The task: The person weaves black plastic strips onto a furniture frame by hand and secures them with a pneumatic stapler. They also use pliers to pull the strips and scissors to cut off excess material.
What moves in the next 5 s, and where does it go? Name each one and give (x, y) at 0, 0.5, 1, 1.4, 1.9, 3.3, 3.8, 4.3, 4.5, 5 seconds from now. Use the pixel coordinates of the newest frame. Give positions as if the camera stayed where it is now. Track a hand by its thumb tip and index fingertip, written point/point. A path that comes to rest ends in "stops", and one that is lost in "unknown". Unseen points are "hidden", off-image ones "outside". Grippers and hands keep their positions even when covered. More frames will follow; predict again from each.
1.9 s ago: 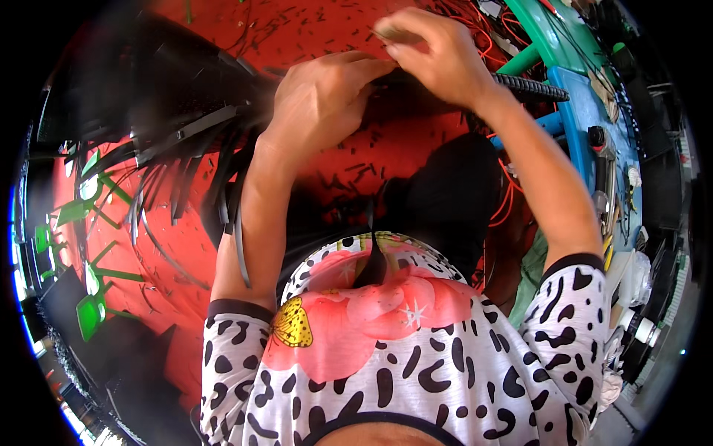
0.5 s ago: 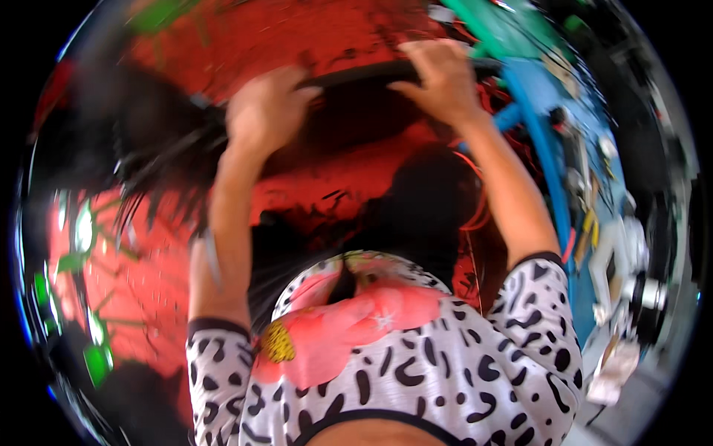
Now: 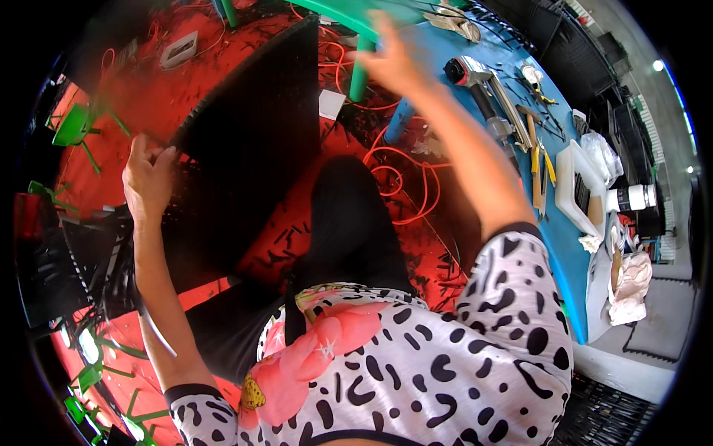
black woven furniture frame: (217, 190) (215, 183) (214, 194) (205, 200) (197, 202) (199, 213) (202, 213) (214, 211) (224, 222) (218, 228)
gray pneumatic stapler: (481, 95) (473, 82) (348, 31) (233, 184) (236, 184) (235, 189) (266, 150) (465, 65) (488, 108) (454, 124)
left hand: (168, 145)/(154, 143) (177, 138)/(167, 144) (179, 133)/(172, 140) (180, 133)/(173, 141) (177, 134)/(171, 139) (178, 133)/(171, 143) (176, 132)/(171, 142) (159, 167)/(158, 169) (164, 183)/(163, 182) (165, 194)/(164, 185)
right hand: (350, 54)/(370, 19) (469, 99)/(482, 104) (376, 79)/(380, 68) (266, 220)/(249, 161) (254, 210)/(252, 206) (252, 228)/(243, 192) (286, 171)/(284, 156) (440, 56)/(461, 32) (465, 104)/(482, 88) (540, 147)/(553, 151)

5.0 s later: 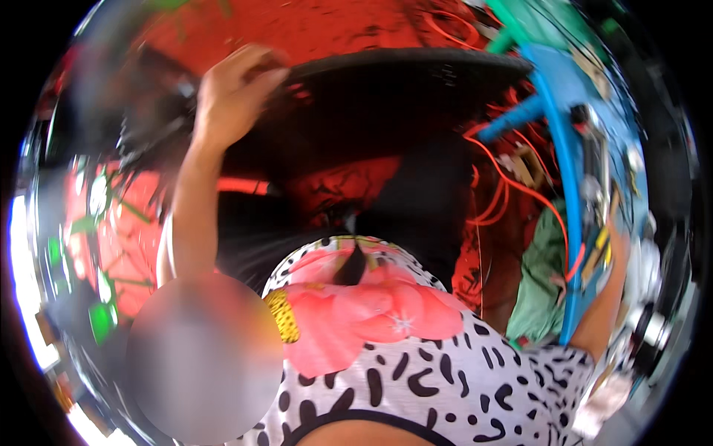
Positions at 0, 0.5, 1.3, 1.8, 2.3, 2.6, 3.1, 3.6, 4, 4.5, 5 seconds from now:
black woven furniture frame: (317, 123) (289, 141) (300, 131) (288, 135) (284, 128) (273, 123) (279, 116) (303, 147) (294, 160) (296, 160) (307, 149)
yellow-handled cutting pliers: (604, 236) (615, 171) (349, 74) (622, 200) (596, 240) stops
black plastic strip: hidden (287, 81) (308, 70) hidden hidden hidden hidden hidden hidden hidden hidden
black plastic strip: hidden hidden hidden hidden hidden (336, 60) (311, 66) (357, 44) (351, 77) (286, 86) (303, 89)
left hand: (276, 68)/(279, 60) (288, 83)/(297, 68) (287, 89)/(305, 77) (261, 50)/(267, 28) (365, 204)/(367, 195) (347, 175)/(353, 160) (344, 190)/(352, 179) (321, 96)/(297, 75) (343, 134)/(303, 116) (335, 134)/(307, 130) (329, 135)/(302, 123)
right hand: (607, 217)/(615, 227) (602, 170)/(622, 154) (401, 72)/(380, 45) (614, 200)/(632, 197) (316, 82)/(308, 49) (326, 58)/(313, 51) (302, 71)/(299, 61) (323, 64)/(327, 60) (324, 114)/(329, 120) (274, 121)/(305, 118) (279, 67)/(260, 34)

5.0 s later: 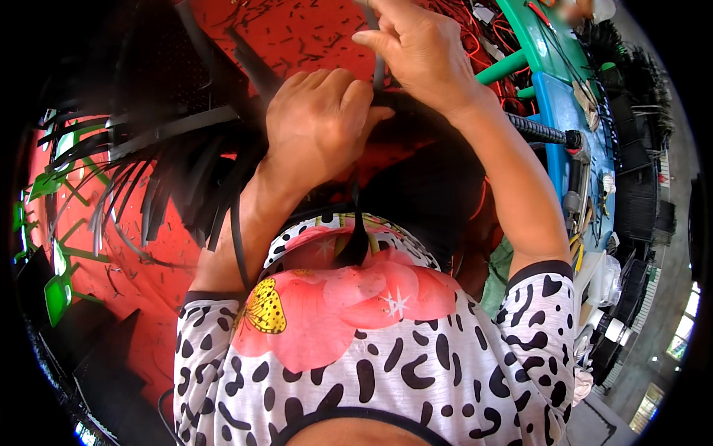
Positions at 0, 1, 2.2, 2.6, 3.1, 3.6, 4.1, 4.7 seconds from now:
black woven furniture frame: (356, 117) (369, 119) (367, 123) (364, 124) (362, 127) (361, 132) (366, 120) (363, 117)
black plastic strip: (378, 56) (377, 78) (377, 82) (379, 83) (383, 90) (388, 97) (380, 89) (382, 71)
left hand: (379, 110)/(360, 90) (370, 121)/(357, 98) (368, 126)/(352, 104) (370, 128)/(351, 105) (372, 132)/(355, 107) (371, 133)/(353, 109) (361, 117)/(357, 97) (362, 95)/(354, 83)
right hand: (357, 25)/outside (383, 71)/(375, 53) (390, 80)/(384, 56) (391, 79)/(385, 56) (389, 95)/(381, 74) (397, 101)/(383, 83) (384, 91)/(381, 77) (398, 118)/(405, 107)

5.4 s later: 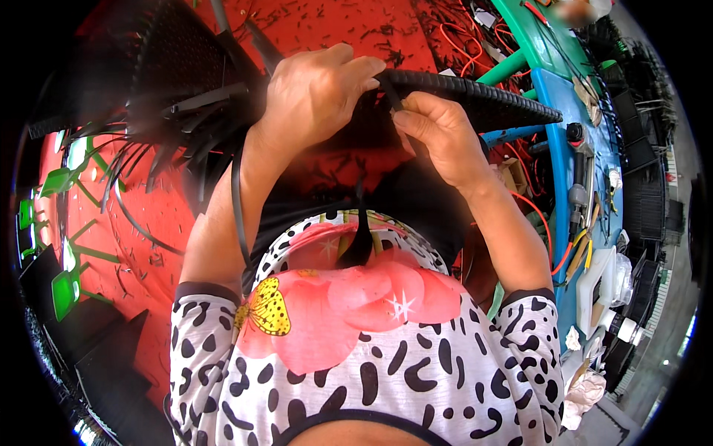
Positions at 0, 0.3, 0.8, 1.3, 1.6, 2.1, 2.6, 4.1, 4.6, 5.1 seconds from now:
black woven furniture frame: (362, 120) (364, 119) (358, 109) (357, 105) (357, 106) (358, 107) (365, 118) (370, 109) (355, 108) (346, 95)
black plastic strip: (396, 103) (392, 100) (412, 79) (403, 54) (399, 57) (404, 54) hidden (371, 39) (375, 36) (372, 33)
left hand: (365, 79)/(374, 58) (370, 76)/(383, 55) (369, 53)/(373, 36) (371, 48)/(373, 31) unknown
right hand: (389, 113)/(400, 132) (387, 124)/(405, 130) (411, 72)/(407, 70) (390, 61)/(401, 52) (387, 66)/(397, 63) (422, 52)/(421, 41) (380, 72)/(365, 76) (364, 47)/(365, 57) (366, 33)/(381, 38) (375, 10)/(384, 14)

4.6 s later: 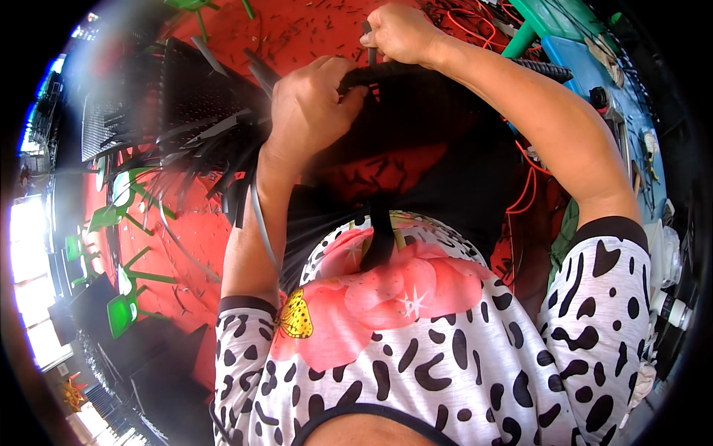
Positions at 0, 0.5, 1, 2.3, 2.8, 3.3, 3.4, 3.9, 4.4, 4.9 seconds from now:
black woven furniture frame: (362, 123) (353, 111) (355, 113) (331, 128) (313, 132) (314, 128) (305, 129) (338, 103) (339, 110) (331, 99)
black plastic strip: (370, 45) (366, 41) hidden (330, 57) (312, 66) (329, 53) hidden hidden hidden hidden
left hand: (356, 85)/(350, 67) (344, 60)/(340, 43) (358, 95)/(341, 62) (319, 88)/(318, 71) (306, 116)/(297, 91) (305, 67)/(301, 58) (310, 72)/(306, 70) (369, 57)/(354, 56) (355, 56)/(347, 54) (391, 57)/(388, 60)
right hand: (359, 44)/(377, 45) (360, 19)/(372, 20) (347, 23)/(357, 25) (330, 44)/(335, 45) (306, 54)/(314, 53) (316, 49)/(325, 47) (313, 51)/(322, 46) (352, 37)/(362, 37) (352, 29)/(359, 31) (196, 202)/(135, 185)

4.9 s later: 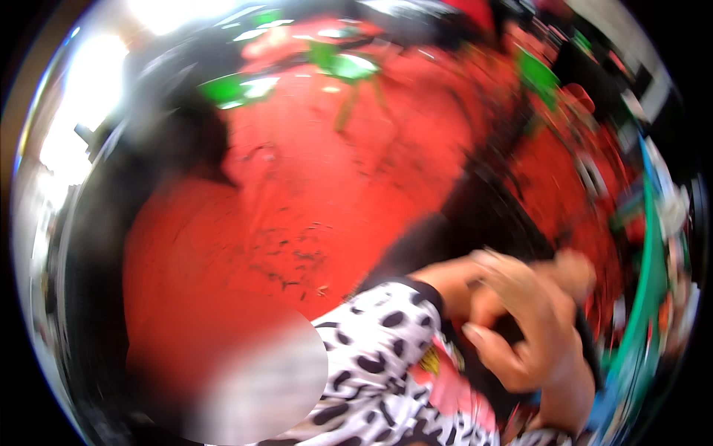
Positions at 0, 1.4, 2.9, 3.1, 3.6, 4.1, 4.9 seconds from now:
black woven furniture frame: (513, 262) (519, 249) (518, 256) (517, 256) (517, 254) (515, 258) (510, 257)
metal weaving blade with handle: hidden outside (558, 290) (562, 292) (562, 286) (543, 278) (578, 266)
left hand: (571, 285)/(566, 281) (543, 197)/(544, 196) (571, 237)/(560, 228) (570, 238)/(560, 230) (570, 236)/(558, 228) (566, 241)/(554, 234) (568, 239)/(562, 232)
right hand: (462, 329)/(459, 274) outside (557, 312)/(564, 297) (563, 315)/(570, 299) (565, 294)/(565, 291) (546, 281)/(541, 285) (564, 262)/(592, 259)

